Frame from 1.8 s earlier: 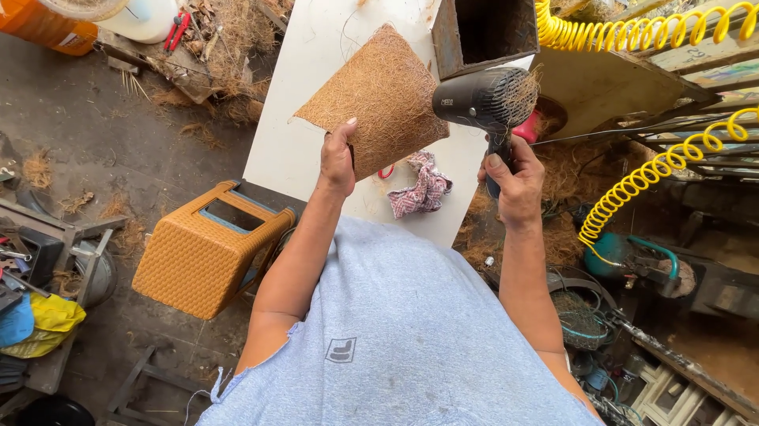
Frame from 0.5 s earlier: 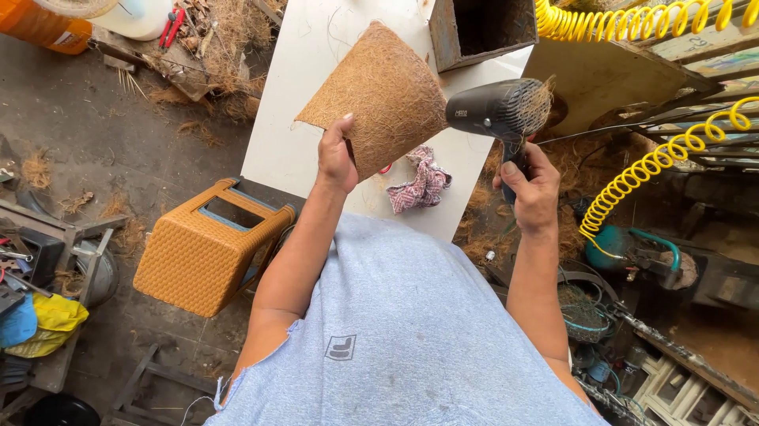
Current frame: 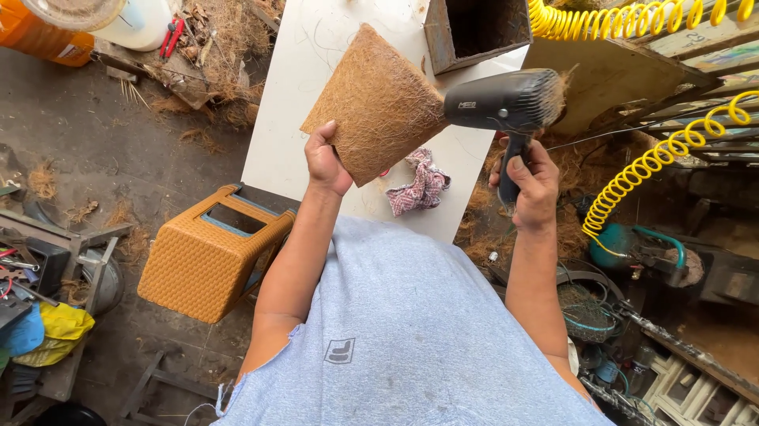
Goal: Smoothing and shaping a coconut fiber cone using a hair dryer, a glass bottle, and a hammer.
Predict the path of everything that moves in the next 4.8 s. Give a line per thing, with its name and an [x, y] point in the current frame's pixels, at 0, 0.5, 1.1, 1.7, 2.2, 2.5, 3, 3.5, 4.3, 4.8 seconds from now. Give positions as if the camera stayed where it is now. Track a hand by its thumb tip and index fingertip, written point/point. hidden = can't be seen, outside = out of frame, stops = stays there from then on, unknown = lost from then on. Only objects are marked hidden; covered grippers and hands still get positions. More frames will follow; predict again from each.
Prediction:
coconut fiber cone: [377, 102] [363, 92] [369, 102] [387, 116] [375, 101] [370, 101] [372, 107] [379, 115] [386, 115] [390, 103]
black hair dryer: [506, 106] [514, 126] [494, 110] [514, 79] [528, 74] [526, 79] [508, 89] [486, 88] [527, 88] [524, 70]
left hand: [335, 123]/[347, 111] [313, 123]/[327, 101] [330, 138]/[337, 122] [367, 152]/[373, 128] [372, 159]/[374, 161] [370, 165]/[369, 163] [376, 171]/[374, 167] [379, 161]/[402, 150] [381, 179]/[385, 163] [380, 141]/[381, 124]
right hand: [513, 156]/[504, 143] [528, 174]/[515, 157] [504, 164]/[499, 150] [516, 137]/[511, 125] [530, 133]/[520, 123] [530, 135]/[520, 126] [519, 144]/[507, 135] [501, 148]/[490, 135] [538, 144]/[526, 137] [531, 128]/[520, 121]

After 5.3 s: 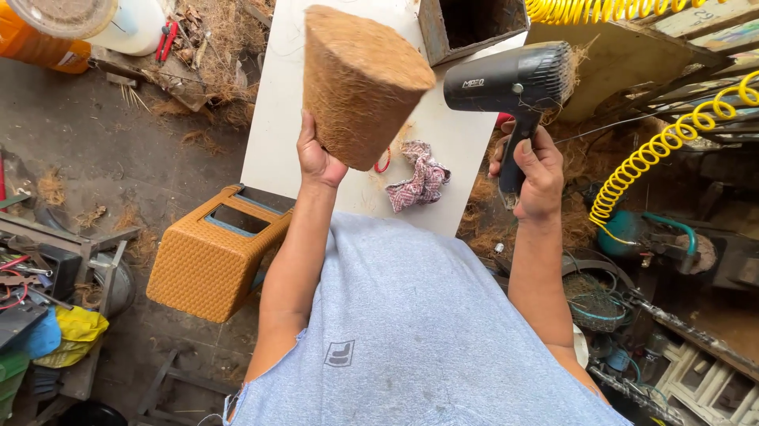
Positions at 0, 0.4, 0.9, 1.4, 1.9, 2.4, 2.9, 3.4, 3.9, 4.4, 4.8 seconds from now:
coconut fiber cone: [359, 85] [338, 96] [374, 131] [377, 137] [376, 137] [356, 118] [361, 124] [377, 130] [377, 126] [397, 154] [459, 216]
black hair dryer: [512, 83] [495, 94] [500, 84] [496, 82] [485, 78] [471, 68] [459, 68] [500, 8] [469, 20] hidden hidden
left hand: [305, 105]/[328, 93] [304, 120]/[329, 101] [323, 121]/[347, 109] [317, 120]/[342, 110] [311, 120]/[334, 109] [365, 149]/[361, 149] [367, 166]/[382, 163] [377, 166]/[376, 168] [357, 156]/[363, 146] [400, 194]/[403, 198] [439, 259]/[436, 258]
right hand: [524, 137]/[506, 126] [519, 144]/[488, 136] [526, 139]/[494, 131] [521, 138]/[493, 129] [504, 134]/[486, 125] [487, 120]/[476, 115] [476, 113]/[466, 110] [489, 58]/[500, 41] [474, 31]/[487, 22] unknown

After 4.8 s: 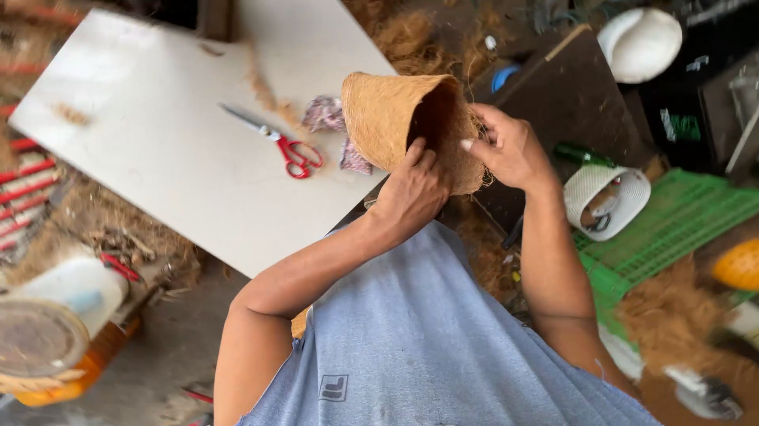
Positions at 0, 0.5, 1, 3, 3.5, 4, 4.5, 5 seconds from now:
coconut fiber cone: [409, 128] [559, 144] [555, 165] [496, 154] [498, 151] [493, 149] [491, 162] [506, 150]
green glass bottle: [581, 155] [581, 155] [581, 155] hidden hidden hidden [526, 206] [541, 206]
left hand: [439, 183]/[436, 182] [574, 225]/[572, 184] [547, 219]/[559, 197] [483, 174]/[488, 159] [487, 175]/[487, 154] [491, 165]/[492, 148] [477, 185]/[480, 172] [515, 224]/[516, 208]
right hand: [466, 141]/[467, 106] [571, 192]/[582, 180] [531, 211]/[543, 200] [536, 214]/[546, 209] unknown

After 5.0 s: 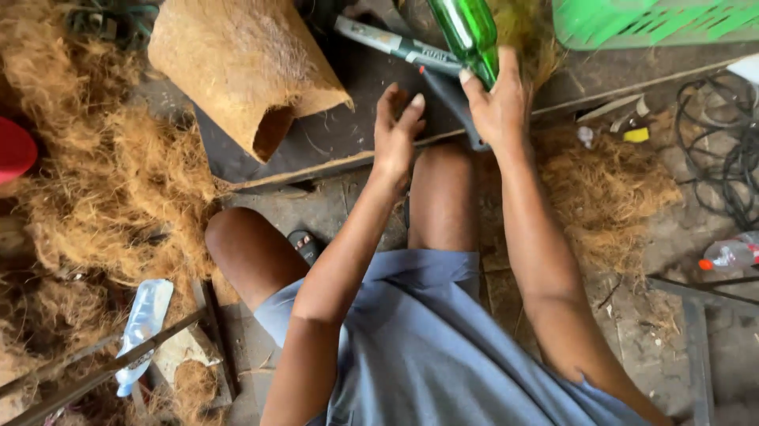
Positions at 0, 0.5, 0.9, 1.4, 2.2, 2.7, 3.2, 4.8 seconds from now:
green glass bottle: [466, 32] [402, 65] [391, 44] [390, 41] [485, 84] [486, 59] [470, 79] [311, 117]
claw hammer with gray and red handle: [433, 80] [433, 80] [438, 97] [474, 105] [535, 164] hidden hidden hidden
rubber mallet with teal and white handle: [382, 41] [382, 41] [382, 41] [382, 41] [382, 41] [382, 41] [438, 57] [420, 116]
left hand: [415, 101]/[399, 85] [425, 59]/[401, 58] [410, 41]/[390, 35] [404, 52]/[396, 43] [485, 114]/[481, 93] [505, 82]/[493, 59] [483, 92]/[470, 74] [248, 129]/[253, 126]
right hand: [466, 75]/[490, 55] [446, 112]/[452, 84] [447, 130]/[459, 97] [502, 177]/[512, 146] [511, 208]/[530, 198] [499, 152]/[502, 150] [490, 140]/[507, 108] [306, 129]/[313, 106]

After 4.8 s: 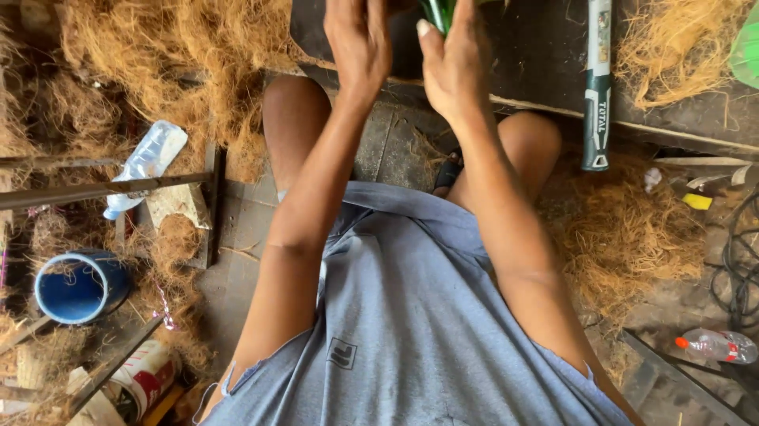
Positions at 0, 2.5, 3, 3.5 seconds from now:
right hand: [427, 24]/outside [379, 1]/outside [387, 8]/outside [397, 4]/outside

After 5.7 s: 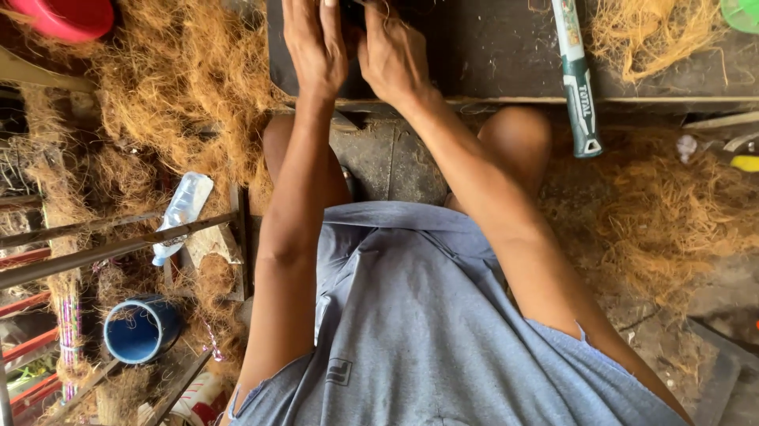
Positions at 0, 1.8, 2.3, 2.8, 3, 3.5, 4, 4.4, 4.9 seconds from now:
left hand: [326, 3]/outside outside outside outside outside outside outside [365, 2]/outside outside
right hand: [369, 25]/outside outside outside outside outside outside outside outside outside

